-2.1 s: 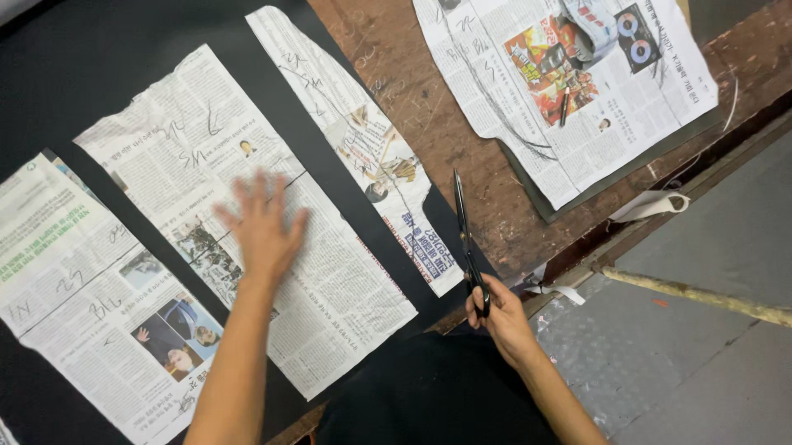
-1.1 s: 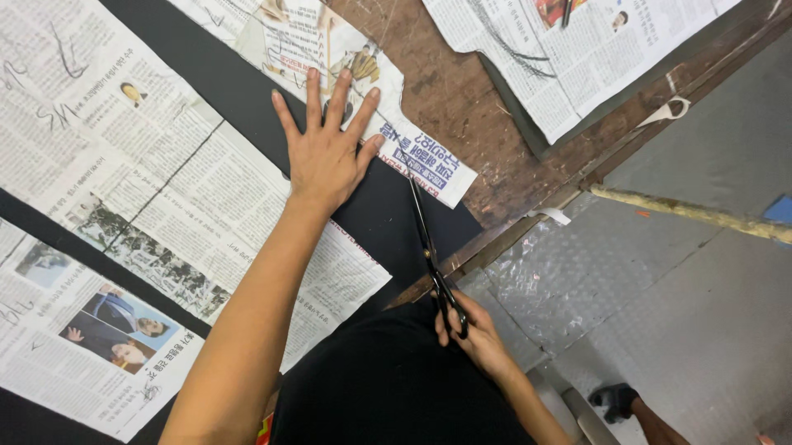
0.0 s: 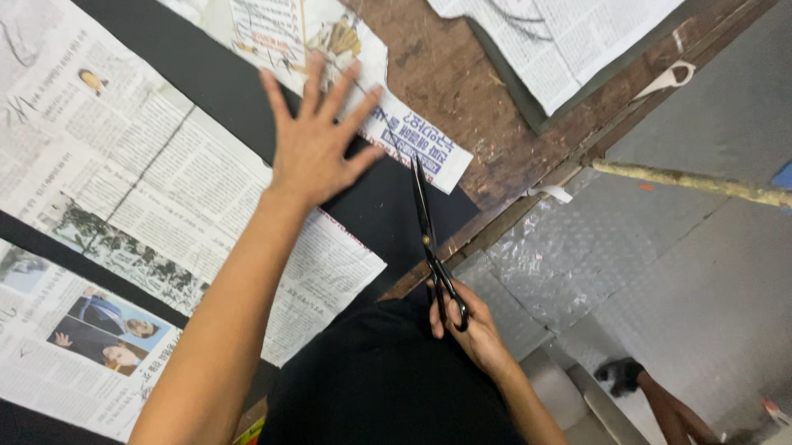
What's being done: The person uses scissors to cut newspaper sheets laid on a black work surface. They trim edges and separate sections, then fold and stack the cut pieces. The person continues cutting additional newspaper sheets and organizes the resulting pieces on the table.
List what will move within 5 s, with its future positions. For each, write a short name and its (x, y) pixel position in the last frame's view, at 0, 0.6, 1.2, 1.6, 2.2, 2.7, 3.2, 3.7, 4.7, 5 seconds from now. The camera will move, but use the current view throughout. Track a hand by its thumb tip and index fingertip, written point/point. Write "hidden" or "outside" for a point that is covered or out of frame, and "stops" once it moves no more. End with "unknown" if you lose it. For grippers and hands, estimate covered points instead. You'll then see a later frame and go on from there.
black tailor's scissors: (428, 241) (500, 204) (529, 152) (505, 165) (479, 90) (440, 101) (489, 160) (579, 87) (441, 236) (435, 228)
narrow newspaper strip with blue headline: (340, 56) (339, 28) (278, 11) (293, 11) (310, 63) (303, 65) (297, 74) (337, 71) (378, 65) (378, 65)
small triangular paper scrap: hidden hidden hidden hidden (390, 168) (390, 168) (428, 226) (434, 213) (447, 186) (447, 186)
left hand: (387, 152)/(379, 89) (425, 158)/(416, 121) (320, 73)/(326, 79) (338, 75)/(340, 80) (336, 106)/(341, 115) (337, 104)/(342, 115) (348, 120)/(355, 128) (421, 215)/(413, 179) (399, 134)/(402, 98) (401, 134)/(399, 100)
right hand: (450, 300)/(428, 281) (518, 273)/(489, 249) (553, 217)/(527, 200) (569, 198)/(540, 203) (546, 56)/(521, 74) (496, 48)/(466, 73) (544, 102)/(513, 121) (652, 113)/(625, 104) (469, 297)/(444, 283) (454, 289)/(434, 272)

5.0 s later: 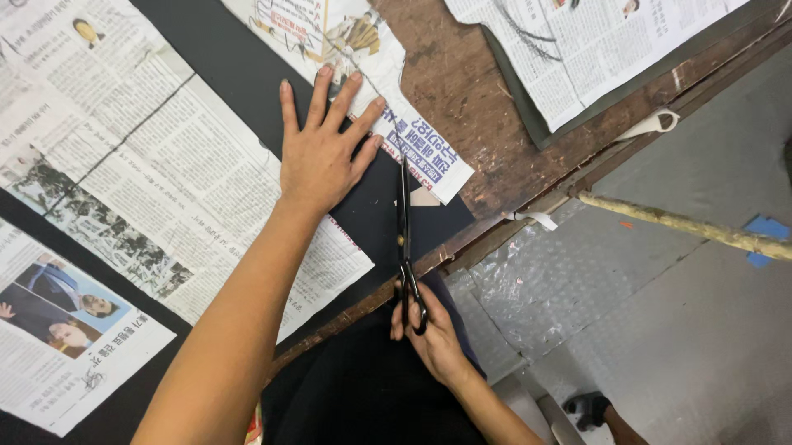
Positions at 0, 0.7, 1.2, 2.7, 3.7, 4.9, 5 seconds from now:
black tailor's scissors: (403, 240) (409, 231) (412, 226) (431, 192) (440, 174) (427, 153) (424, 151)
narrow newspaper strip with blue headline: (361, 56) (361, 56) (361, 56) (363, 57) (337, 13) (319, 26) (315, 27)
left hand: (380, 139)/(382, 104) (377, 140)/(379, 104) (377, 143)/(379, 108) (384, 147)/(364, 110) (366, 110)/(319, 91) (375, 132)/(342, 104) (376, 136)/(343, 108)
right hand: (415, 306)/(397, 285) (418, 297)/(407, 276) (424, 288)/(415, 266) (453, 246)/(443, 230) (476, 221)/(458, 210) (467, 196)/(453, 182) (465, 193)/(451, 180)

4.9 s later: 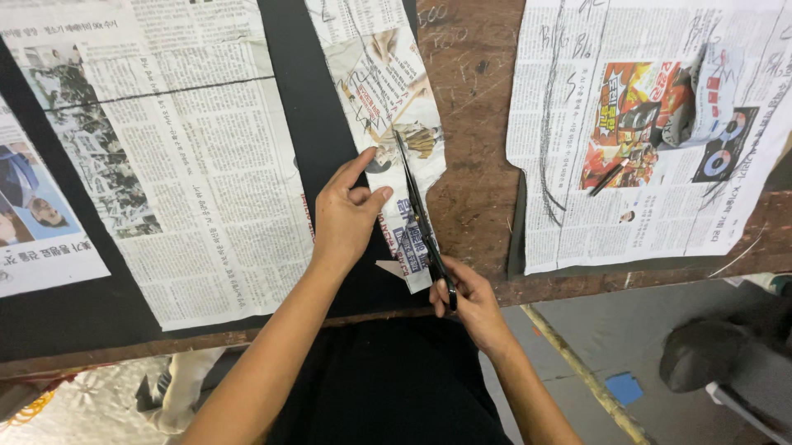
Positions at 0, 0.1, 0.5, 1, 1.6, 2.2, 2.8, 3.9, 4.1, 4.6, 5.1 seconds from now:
black tailor's scissors: (423, 220) (422, 218) (417, 202) (413, 196) (404, 164) (399, 145) (399, 160) (399, 178) (403, 181) (408, 198) (411, 208)
narrow newspaper strip with blue headline: (398, 117) (397, 115) (390, 121) (388, 125) (386, 105) (386, 102) (378, 99) (372, 86) (375, 84) (383, 68) (390, 66)
left hand: (391, 189)/(375, 147) (390, 192)/(374, 150) (386, 196)/(371, 153) (386, 202)/(372, 160) (385, 199)/(371, 159) (386, 204)/(374, 165) (337, 77)/(298, 27) (349, 102)/(315, 10) (352, 104)/outside (361, 128)/outside (359, 160)/(318, 15)
right hand: (437, 279)/(431, 255) (437, 276)/(431, 252) (435, 266)/(427, 242) (430, 253)/(423, 232) (423, 227)/(415, 209) (416, 206)/(410, 187) (418, 226)/(410, 213) (424, 249)/(412, 225) (425, 256)/(410, 232) (428, 288)/(411, 250) (428, 300)/(417, 256)

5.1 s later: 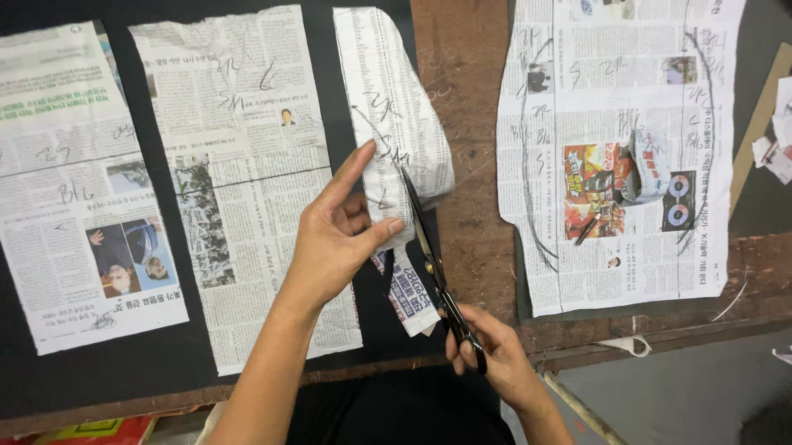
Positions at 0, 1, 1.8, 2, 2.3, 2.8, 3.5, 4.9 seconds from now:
black tailor's scissors: (434, 267) (431, 264) (436, 253) (439, 252) (439, 246) (441, 249) (442, 247) (482, 187)
narrow newspaper strip with blue headline: (415, 167) (424, 155) (431, 166) (434, 167) (432, 170) (425, 183) (421, 193) (421, 214)
pointed leaf-shaped newspaper piece: hidden hidden hidden hidden hidden (378, 227) (360, 233) (254, 248)
left hand: (398, 223)/(374, 144) (393, 226)/(377, 158) (393, 238)/(389, 171) (390, 242)/(389, 175) (388, 246)/(388, 180) (379, 252)/(383, 186) (362, 257)/(366, 194) (305, 279)/(212, 169)
right hand: (455, 341)/(443, 307) (446, 343)/(436, 307) (461, 331)/(449, 291) (465, 328)/(452, 290) (469, 326)/(454, 288) (476, 322)/(461, 282) (489, 314)/(472, 276) (425, 261)/(438, 182)

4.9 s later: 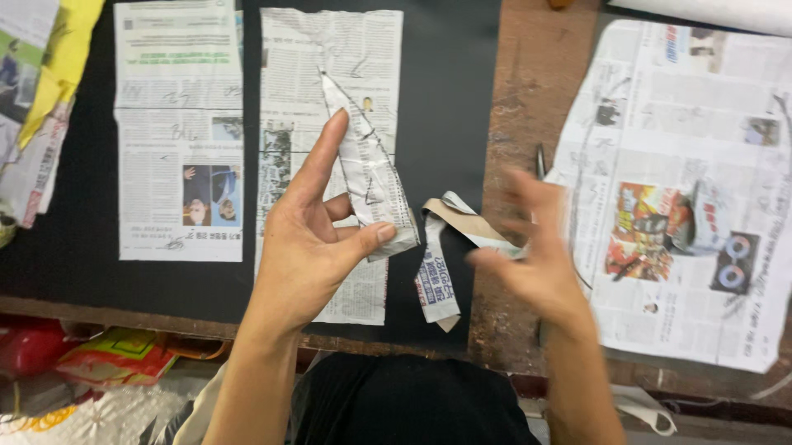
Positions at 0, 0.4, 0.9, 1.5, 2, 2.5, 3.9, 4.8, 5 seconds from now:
narrow newspaper strip with blue headline: (468, 229) (478, 234) (478, 234) (478, 234) (478, 234) (471, 245) (449, 262) (440, 280) (442, 279)
pointed leaf-shaped newspaper piece: (371, 179) (243, 224) (276, 216) (275, 197) (276, 186) (320, 216) stops
left hand: (388, 229)/(341, 117) (231, 188)/(169, 128) (277, 153)/(270, 116) (304, 188)/(303, 146) (314, 209)/(318, 178) (452, 286)/(475, 249) (446, 268)/(437, 216) (443, 284)/(439, 243) (445, 288)/(439, 247)
right hand: (479, 256)/(507, 188) (332, 313)/(334, 270) (298, 305)/(305, 292) (279, 290)/(292, 258) (490, 285)/(528, 261) (501, 281)/(511, 265) (443, 356)/(446, 338) (458, 279)/(455, 265) (468, 275)/(462, 264)

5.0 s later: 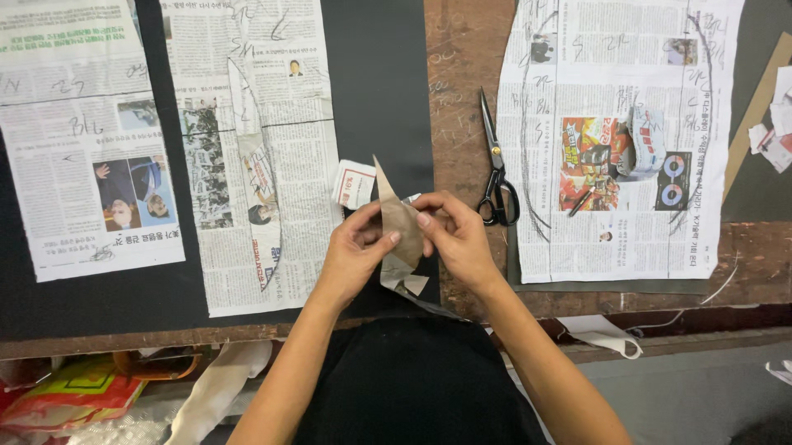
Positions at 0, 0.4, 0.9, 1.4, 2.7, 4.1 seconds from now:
black tailor's scissors: (496, 158) (496, 158) (497, 159) (469, 235) (452, 242) (444, 248)
narrow newspaper strip with blue headline: (398, 235) (399, 237) (394, 217) (380, 206) (378, 204) (380, 220)
left hand: (400, 235)/(388, 198) (394, 234)/(374, 187) (378, 218)/(343, 171) (356, 199)/(310, 152) (366, 199)/(325, 151) (375, 227)/(353, 150)
right hand: (418, 216)/(412, 207) (468, 210)/(473, 191) (490, 211)/(506, 196) (483, 302)/(481, 271) (483, 304)/(486, 264) (471, 310)/(476, 272)

